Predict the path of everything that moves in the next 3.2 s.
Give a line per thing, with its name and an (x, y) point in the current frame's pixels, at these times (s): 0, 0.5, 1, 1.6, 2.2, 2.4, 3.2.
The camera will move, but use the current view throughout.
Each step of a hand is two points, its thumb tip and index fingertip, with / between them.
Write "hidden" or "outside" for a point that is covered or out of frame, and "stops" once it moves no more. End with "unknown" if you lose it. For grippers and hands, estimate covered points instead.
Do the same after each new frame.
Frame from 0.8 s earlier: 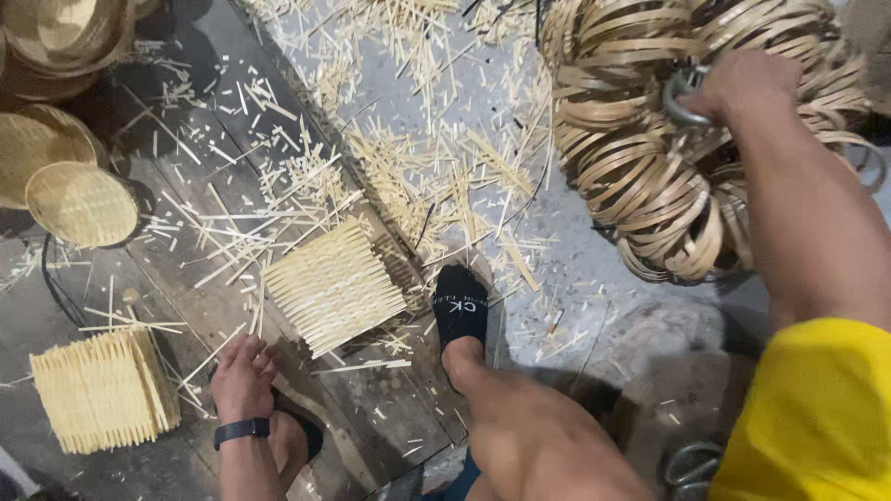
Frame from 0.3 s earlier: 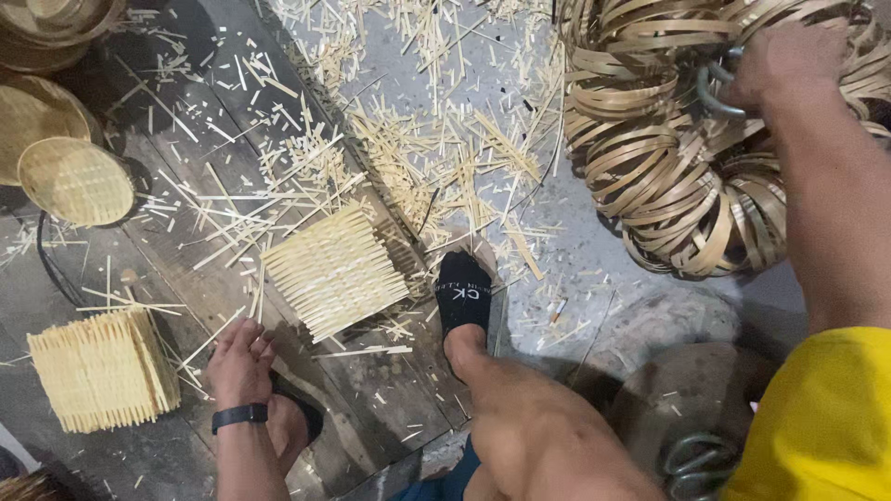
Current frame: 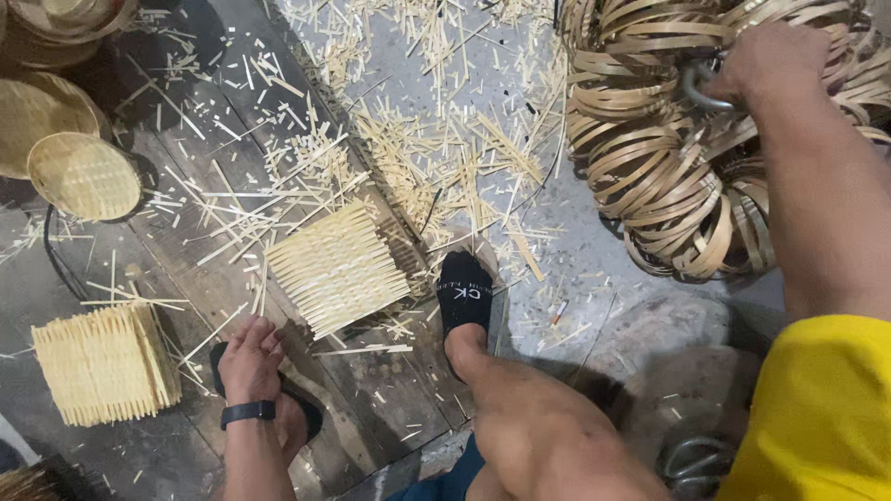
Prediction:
grey-handled scissors: (706, 84) (726, 109) (514, 234) (485, 219) (485, 219) (485, 219) hidden
thin bamboo ring: hidden hidden hidden hidden (481, 54) (505, 12) (316, 363)
left hand: (261, 322)/(258, 316) (246, 322)/(245, 318) (249, 325)/(251, 322) (253, 318)/(255, 314) (235, 308)/(230, 304) (233, 271)/(211, 253) (242, 305)/(273, 299)
right hand: (708, 92)/(753, 53) (731, 120)/(774, 113) (519, 265)/(537, 253) (451, 163)/(477, 120) (480, 95)/(481, 88) (506, 61)/(505, 50) (256, 329)/(254, 309)

